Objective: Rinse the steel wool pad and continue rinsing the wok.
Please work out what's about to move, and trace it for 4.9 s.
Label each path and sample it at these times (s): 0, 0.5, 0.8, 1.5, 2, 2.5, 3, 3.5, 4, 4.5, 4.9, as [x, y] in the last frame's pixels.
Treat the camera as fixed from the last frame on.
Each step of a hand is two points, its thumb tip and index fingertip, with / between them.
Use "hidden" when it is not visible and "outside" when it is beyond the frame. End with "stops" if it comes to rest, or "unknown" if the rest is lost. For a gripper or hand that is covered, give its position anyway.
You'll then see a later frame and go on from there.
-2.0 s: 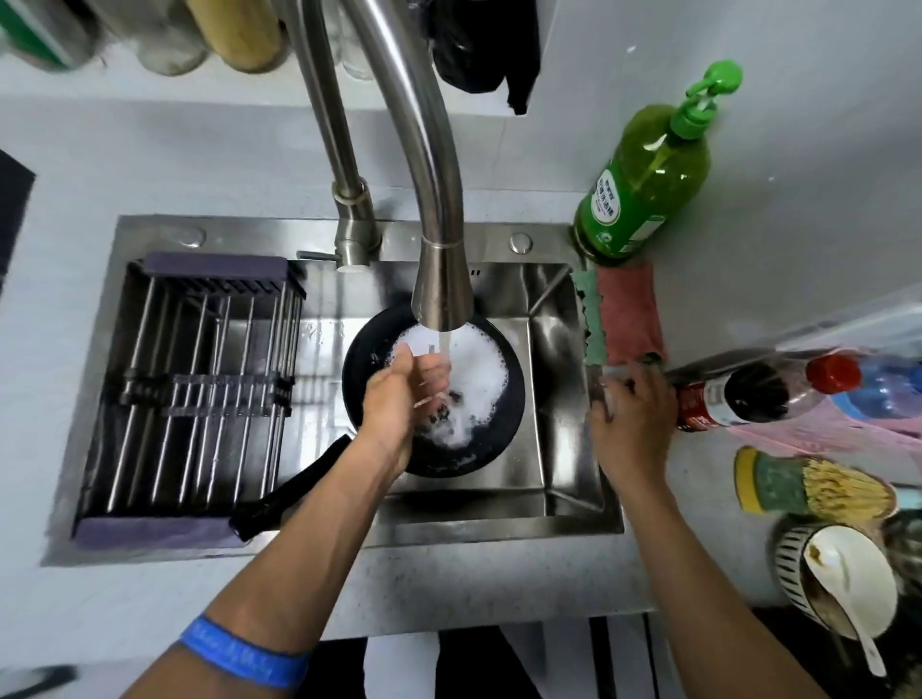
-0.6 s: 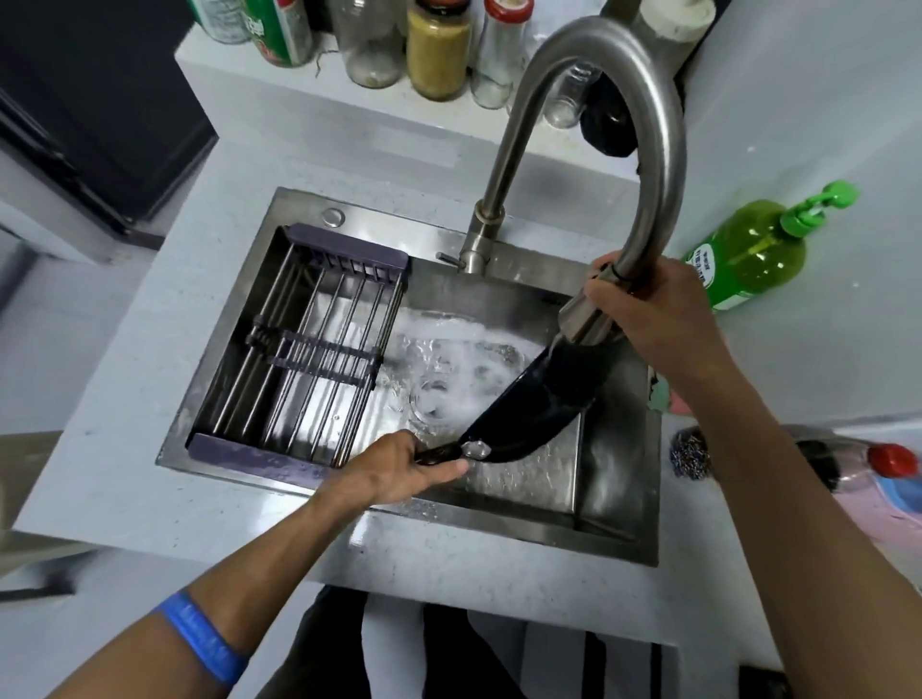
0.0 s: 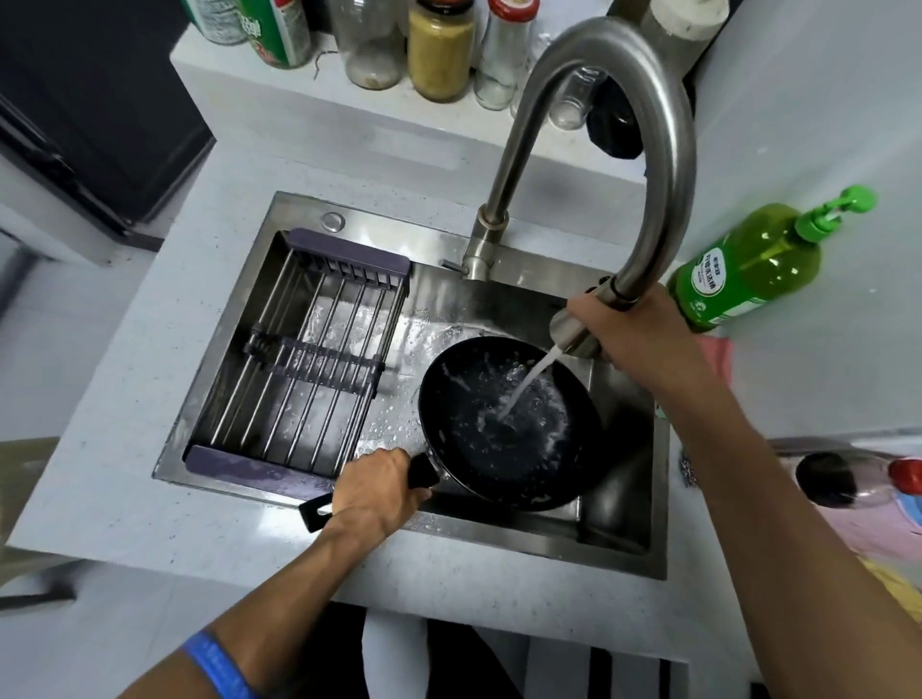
black wok: [510, 422] [488, 407] [486, 407] [487, 407] [484, 408] [484, 408] [482, 408] [483, 408] [484, 407] [484, 407] [491, 399]
steel pull-out faucet spray head: [585, 321] [546, 329] [541, 318] [534, 309] [589, 366] [547, 393] [503, 381] [556, 411] [571, 359] [554, 314] [566, 351]
left hand: [430, 483]/[398, 468] [409, 474]/[394, 463] [399, 474]/[389, 462] [405, 470]/[389, 460] [397, 472]/[386, 464] [390, 476]/[383, 465] [390, 476]/[383, 464] [394, 477]/[384, 463] [404, 473]/[385, 463] [397, 474]/[384, 460] [433, 466]/[400, 462]
right hand: [570, 302]/[571, 316] [538, 318]/[527, 323] [530, 312]/[520, 312] [522, 302]/[511, 299] [568, 358]/[590, 381] [524, 382]/[548, 407] [486, 374]/[500, 400] [531, 396]/[554, 418] [554, 351]/[572, 376] [535, 316]/[539, 316] [552, 342]/[550, 347]

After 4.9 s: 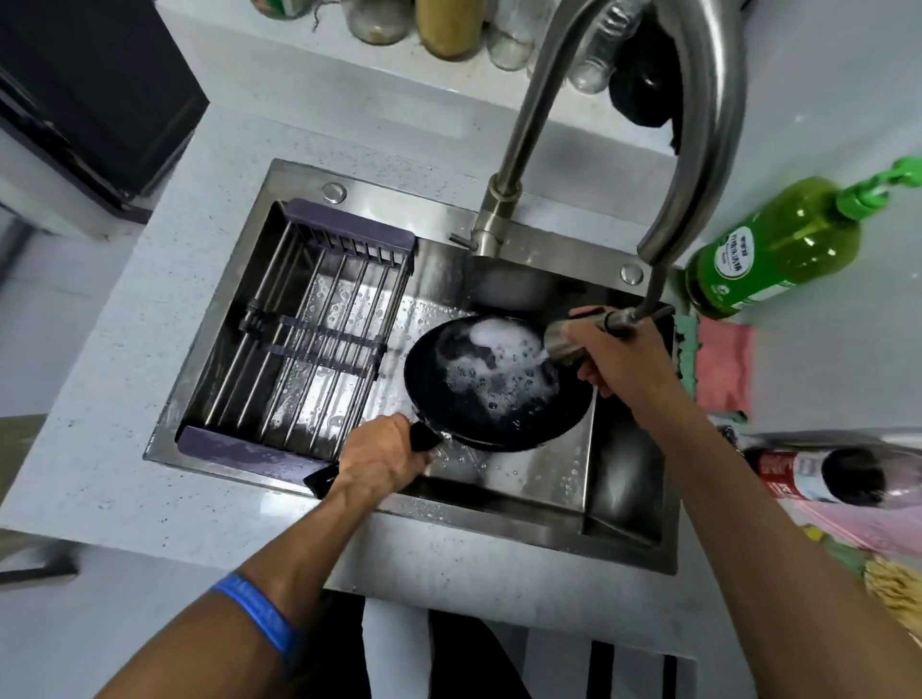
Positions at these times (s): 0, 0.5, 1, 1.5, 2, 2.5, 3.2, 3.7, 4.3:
black wok: [498, 383] [504, 376] [486, 392] [514, 387] [502, 395] [503, 390] [517, 396] [485, 390] [506, 384]
steel pull-out faucet spray head: [582, 333] [593, 285] stops
left hand: [437, 451]/[402, 446] [433, 437]/[401, 469] [418, 502]/[382, 506] [449, 497]/[410, 501] [432, 498]/[399, 500] [443, 503]/[412, 508] [443, 507]/[408, 513] [414, 505]/[379, 504] [436, 499]/[403, 504]
right hand: [568, 323]/[565, 328] [583, 268]/[585, 301] [571, 276]/[576, 300] [482, 369]/[489, 336] [488, 300]/[503, 286] [547, 421]/[557, 392] [502, 341]/[518, 318] [498, 290]/[501, 288] [465, 397]/[475, 359]

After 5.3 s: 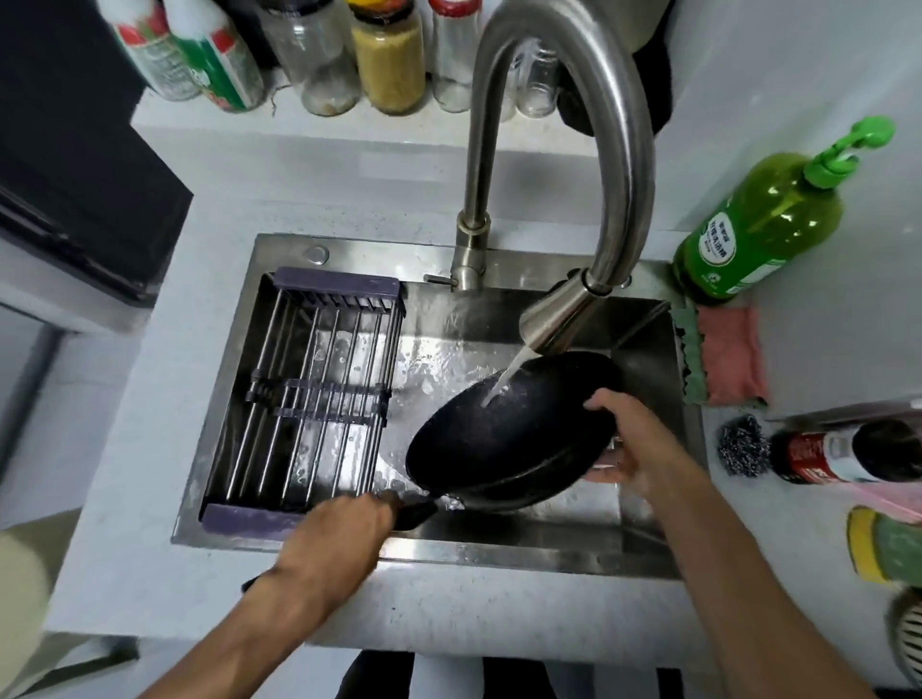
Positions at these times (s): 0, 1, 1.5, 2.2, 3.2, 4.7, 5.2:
black wok: [514, 431] [520, 411] [506, 405] [533, 418] [469, 415] [506, 450] [383, 393]
left hand: [364, 515]/[388, 500] [425, 542]/[391, 551] [405, 535]/[367, 549] [422, 543]/[373, 550] [372, 541]/[343, 549] [396, 619]/[385, 633] [315, 650]/[271, 680]
right hand: [584, 416]/[582, 405] [480, 405]/[503, 371] [465, 388]/[488, 349] [457, 357]/[488, 319] [483, 421]/[489, 378] [562, 284]/[575, 297] [569, 283]/[582, 305]

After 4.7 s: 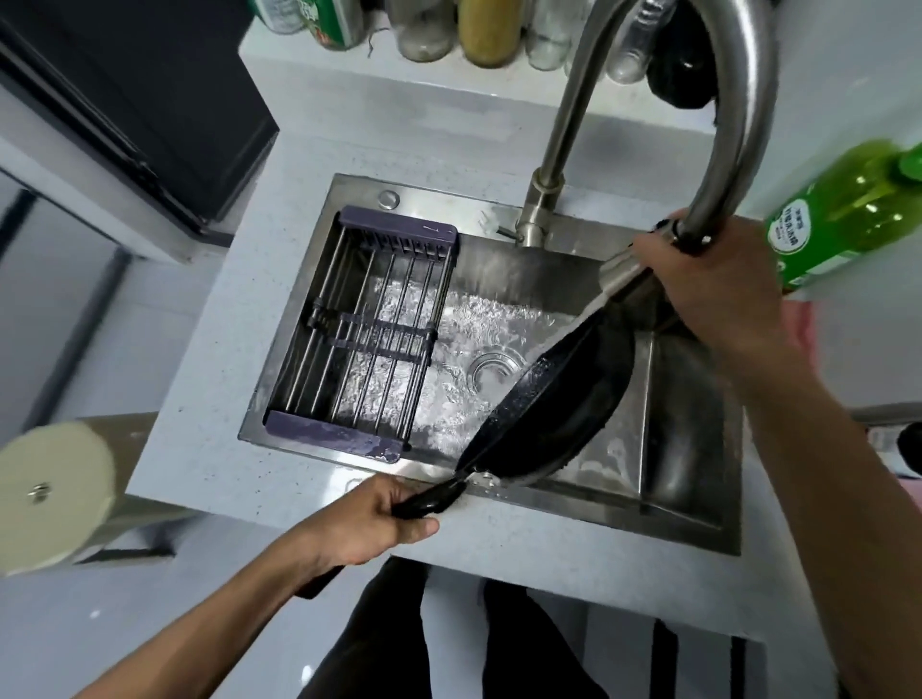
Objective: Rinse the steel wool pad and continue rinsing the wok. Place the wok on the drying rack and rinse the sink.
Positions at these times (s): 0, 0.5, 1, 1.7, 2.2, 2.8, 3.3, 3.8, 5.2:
black wok: [553, 396] [452, 324] [360, 303] [359, 319] stops
steel pull-out faucet spray head: [640, 265] [638, 267] [571, 280] [566, 284] [564, 282] [586, 267] [690, 266] [706, 323] [638, 376]
left hand: [439, 523]/[427, 535] [374, 528]/[336, 545] [342, 456]/[305, 495] [326, 448]/[293, 445] [415, 451]/[418, 444] [417, 459]/[422, 423] [431, 471]/[427, 462] [434, 477]/[427, 460] [425, 485]/[423, 460]
right hand: [642, 236]/[650, 252] [648, 236]/[656, 260] [579, 256]/[587, 288] [558, 260]/[554, 261] [555, 257]/[551, 277] [572, 262]/[570, 248] [665, 268]/[666, 269] [678, 312]/[701, 336] [616, 362]/[629, 390]

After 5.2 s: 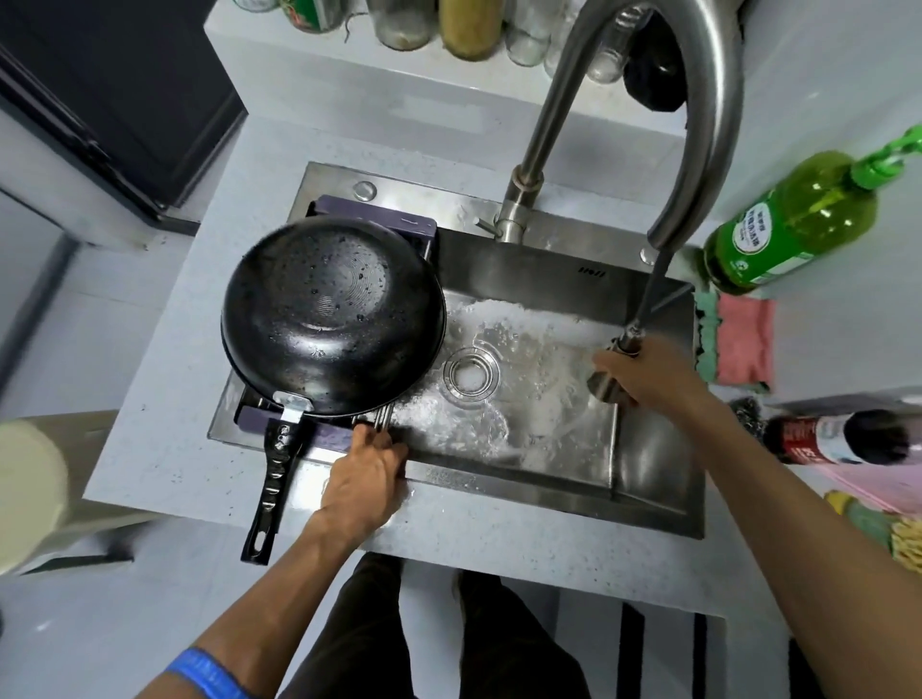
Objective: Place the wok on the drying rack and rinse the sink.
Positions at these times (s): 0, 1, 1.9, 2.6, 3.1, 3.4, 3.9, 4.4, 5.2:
black wok: [333, 316] [338, 315] [233, 245] [209, 246] [233, 253] [213, 256] [215, 264] [242, 290] [352, 312]
steel pull-out faucet spray head: [614, 370] [526, 304] [406, 270] [390, 243] [384, 250] [399, 271] [376, 296] [426, 287] [567, 273]
left hand: [406, 480]/[403, 455] [313, 462]/[281, 436] [203, 376]/[180, 386] [165, 363]/[146, 372] [178, 370]/[156, 374] [163, 378]/[144, 380] [172, 389]/[150, 398] [198, 417]/[176, 418] [326, 432]/[309, 440]
right hand: [593, 356]/[605, 384] [509, 305]/[517, 278] [393, 272]/[386, 260] [379, 243]/[378, 247] [378, 249]/[377, 254] [390, 270]/[382, 279] [365, 301]/[376, 320] [414, 302]/[413, 308] [547, 283]/[551, 251]

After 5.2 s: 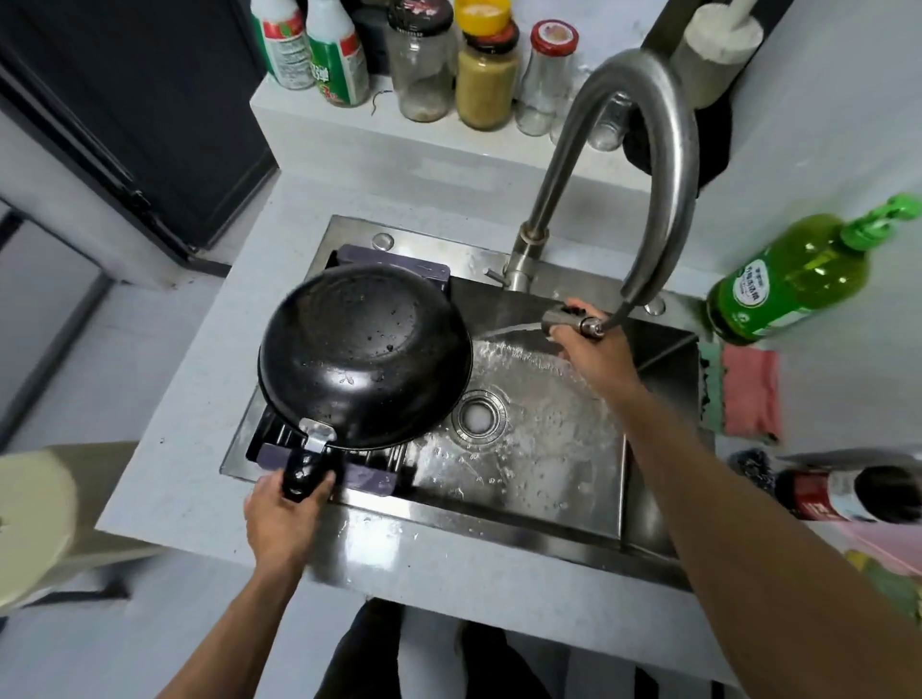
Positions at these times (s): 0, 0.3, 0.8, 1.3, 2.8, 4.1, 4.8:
steel pull-out faucet spray head: [571, 323] [591, 341] [673, 376] [591, 429] [547, 372] [644, 335] [646, 407]
left hand: [334, 471]/[316, 479] [337, 478]/[300, 467] [445, 548]/[440, 507] [437, 541]/[400, 476] [415, 570]/[409, 475] stops
right hand: [551, 332]/[555, 302] [570, 348]/[568, 328] [662, 365]/[683, 389] [569, 411]/[584, 436] [531, 368]/[537, 377] [631, 333]/[638, 330] [626, 403]/[647, 423]

